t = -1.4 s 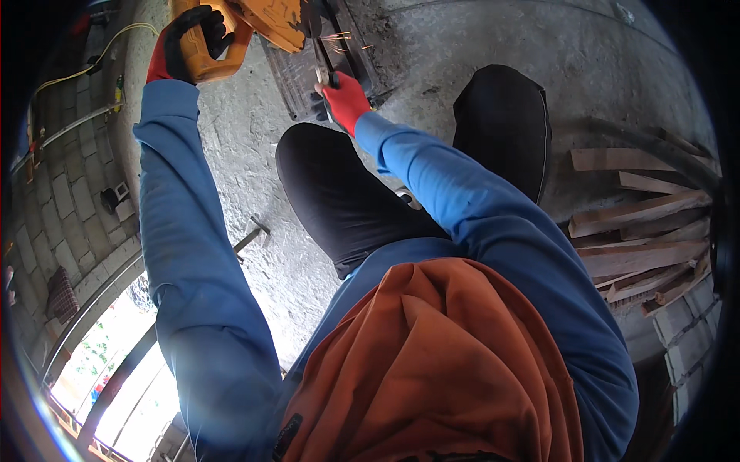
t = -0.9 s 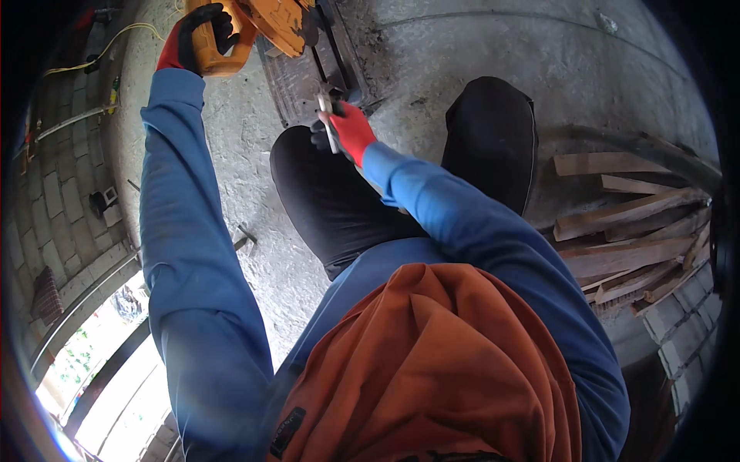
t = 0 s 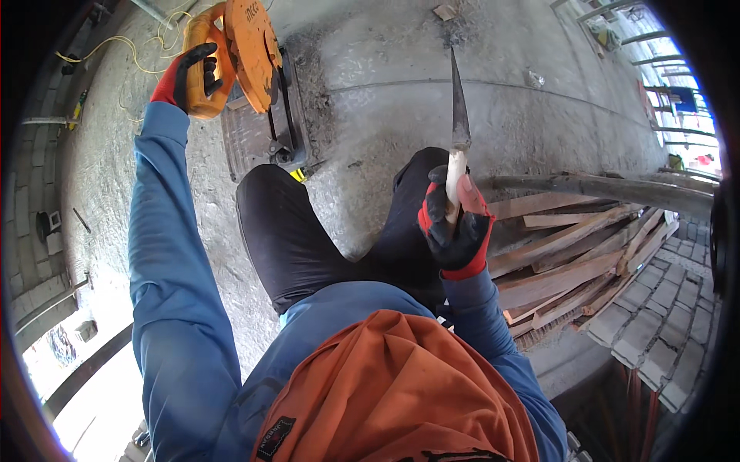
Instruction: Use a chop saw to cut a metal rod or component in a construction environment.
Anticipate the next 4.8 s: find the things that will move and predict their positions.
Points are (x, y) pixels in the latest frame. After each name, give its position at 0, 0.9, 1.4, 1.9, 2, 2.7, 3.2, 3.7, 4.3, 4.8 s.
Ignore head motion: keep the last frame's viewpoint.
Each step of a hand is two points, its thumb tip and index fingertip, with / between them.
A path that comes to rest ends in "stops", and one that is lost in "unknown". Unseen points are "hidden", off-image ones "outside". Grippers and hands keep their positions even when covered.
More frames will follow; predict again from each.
pointed knife with pale handle: (459, 144) (456, 134) (448, 135) (451, 138) (451, 140) (456, 134) (461, 144) (467, 137) (486, 144) (378, 107)
right hand: (473, 177)/(438, 174) (471, 168)/(434, 165) (463, 174)/(429, 168) (458, 174)/(434, 165) (457, 175)/(432, 167) (467, 172)/(432, 162) (478, 168)/(439, 172) (486, 164)/(447, 171) (495, 168)/(474, 185) (379, 112)/(368, 115)

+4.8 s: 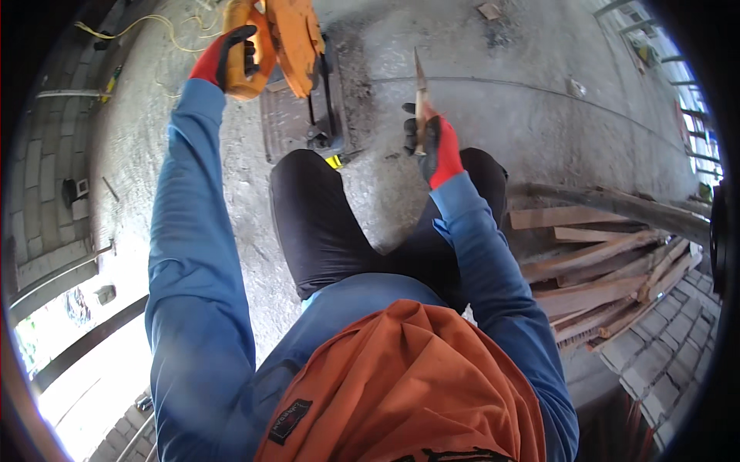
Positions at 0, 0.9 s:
pointed knife with pale handle: (422, 102) (328, 115)
left hand: (253, 29)/(251, 38) (246, 47)/(251, 55)
right hand: (423, 106)/(411, 109) (334, 119)/(325, 126)

